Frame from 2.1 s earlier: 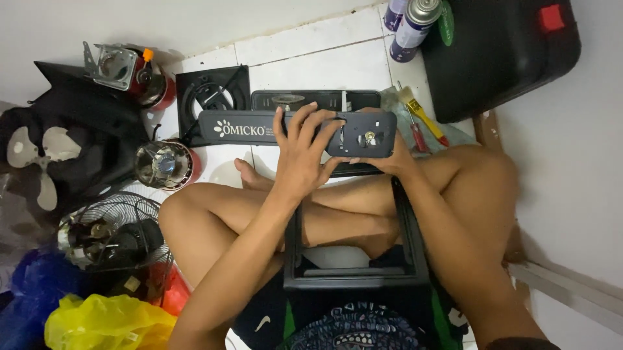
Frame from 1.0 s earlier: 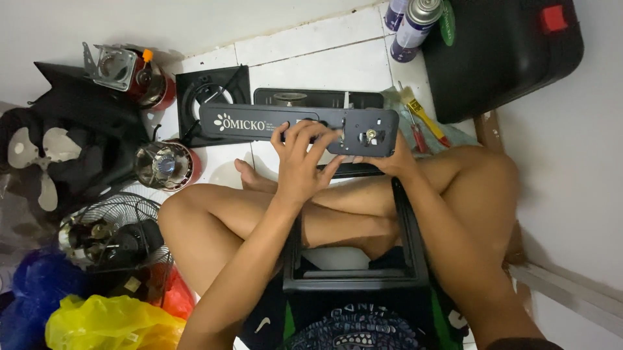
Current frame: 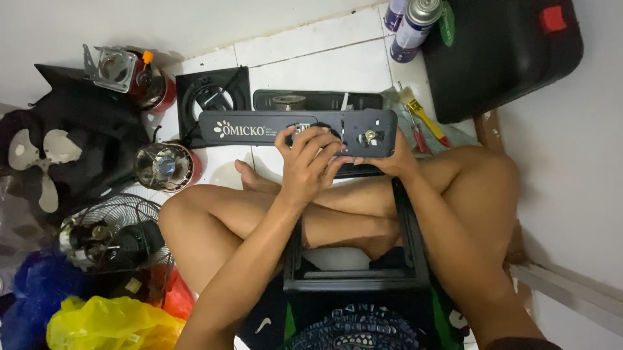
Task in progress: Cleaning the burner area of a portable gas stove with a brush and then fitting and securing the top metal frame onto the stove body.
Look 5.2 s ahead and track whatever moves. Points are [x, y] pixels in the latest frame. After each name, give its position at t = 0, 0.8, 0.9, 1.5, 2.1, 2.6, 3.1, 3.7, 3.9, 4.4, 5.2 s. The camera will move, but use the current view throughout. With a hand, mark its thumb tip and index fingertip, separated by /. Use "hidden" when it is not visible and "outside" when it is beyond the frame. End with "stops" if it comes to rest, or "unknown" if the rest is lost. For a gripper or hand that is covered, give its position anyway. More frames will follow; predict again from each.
left hand: [352, 155]/[345, 144] [345, 151]/[334, 132] [325, 155]/[313, 154] [335, 161]/[327, 165] [343, 178]/[333, 172] [351, 162]/[346, 121] [349, 157]/[346, 140] [348, 155]/[344, 142] [346, 157]/[340, 133] [326, 164]/[326, 163] [324, 179]/[321, 177]
right hand: [355, 162]/[364, 133] [354, 161]/[365, 130] [354, 160]/[361, 132] [348, 164]/[350, 138] [352, 167]/[353, 140] [352, 163]/[359, 132] [354, 166]/[362, 131] [353, 166]/[361, 137] [355, 163]/[361, 139] [359, 161]/[362, 135] [350, 170]/[353, 135]

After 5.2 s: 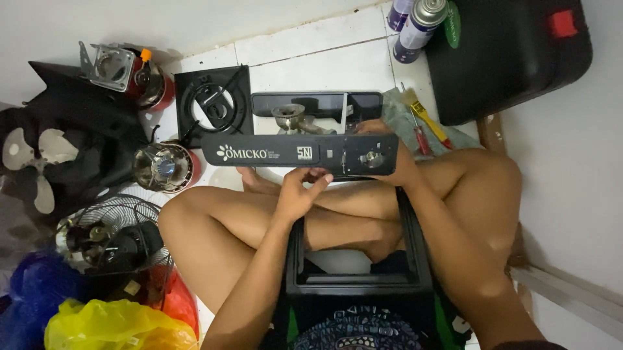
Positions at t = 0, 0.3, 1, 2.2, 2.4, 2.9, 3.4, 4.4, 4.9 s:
black Omicko portable gas stove body: [307, 134] [304, 127] [306, 119] [309, 102] [311, 100] [311, 100] [312, 98] stops
left hand: [327, 179]/[324, 178] [321, 171]/[327, 175] [323, 155]/[338, 168] [329, 144]/[330, 152] [328, 148]/[333, 153] [322, 146]/[332, 150] [327, 126]/[332, 143] [328, 130]/[332, 142] [329, 154]/[324, 155]
right hand: [354, 171]/[357, 135] [350, 165]/[354, 129] [347, 160]/[356, 118] [358, 161]/[372, 101] [360, 154]/[378, 97] [367, 149]/[382, 99] [379, 114]/[380, 114] [364, 138]/[373, 125] [364, 153]/[375, 154]

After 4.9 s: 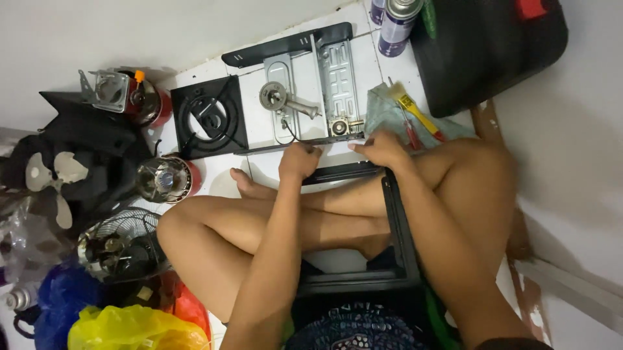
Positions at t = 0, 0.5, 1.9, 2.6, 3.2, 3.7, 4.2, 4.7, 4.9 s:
black Omicko portable gas stove body: [299, 92] [295, 88] [280, 97] stops
black rectangular metal top frame: [343, 233] [335, 259] [324, 259] stops
left hand: [317, 151]/[313, 152] [301, 182]/[293, 199] [273, 156]/[282, 149] [267, 149]/[278, 143] [264, 146]/[268, 138] [263, 151]/[268, 146] stops
right hand: [352, 148]/[365, 148] [331, 142]/[337, 155] [320, 156]/[329, 167] [325, 155]/[328, 160] [324, 156]/[329, 160] [322, 145]/[325, 152] [322, 150]/[328, 156] [325, 153]/[332, 161] [327, 153]/[334, 161]

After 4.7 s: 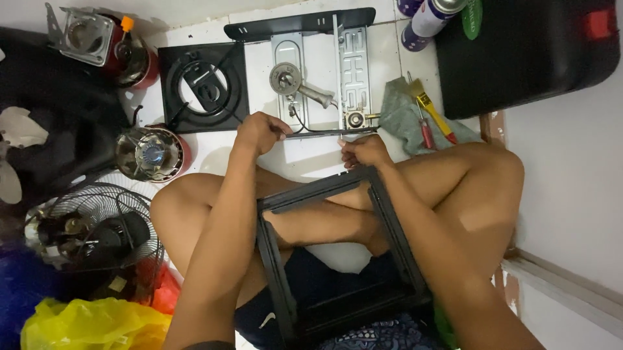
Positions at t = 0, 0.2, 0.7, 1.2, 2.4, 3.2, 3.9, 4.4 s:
left hand: [283, 137]/[289, 133] [283, 138]/[289, 133] [283, 135]/[289, 132] [286, 132]/[286, 124] [330, 136]/[333, 129] [327, 135]/[332, 129] [263, 137]/[266, 126] [271, 139]/[275, 135]

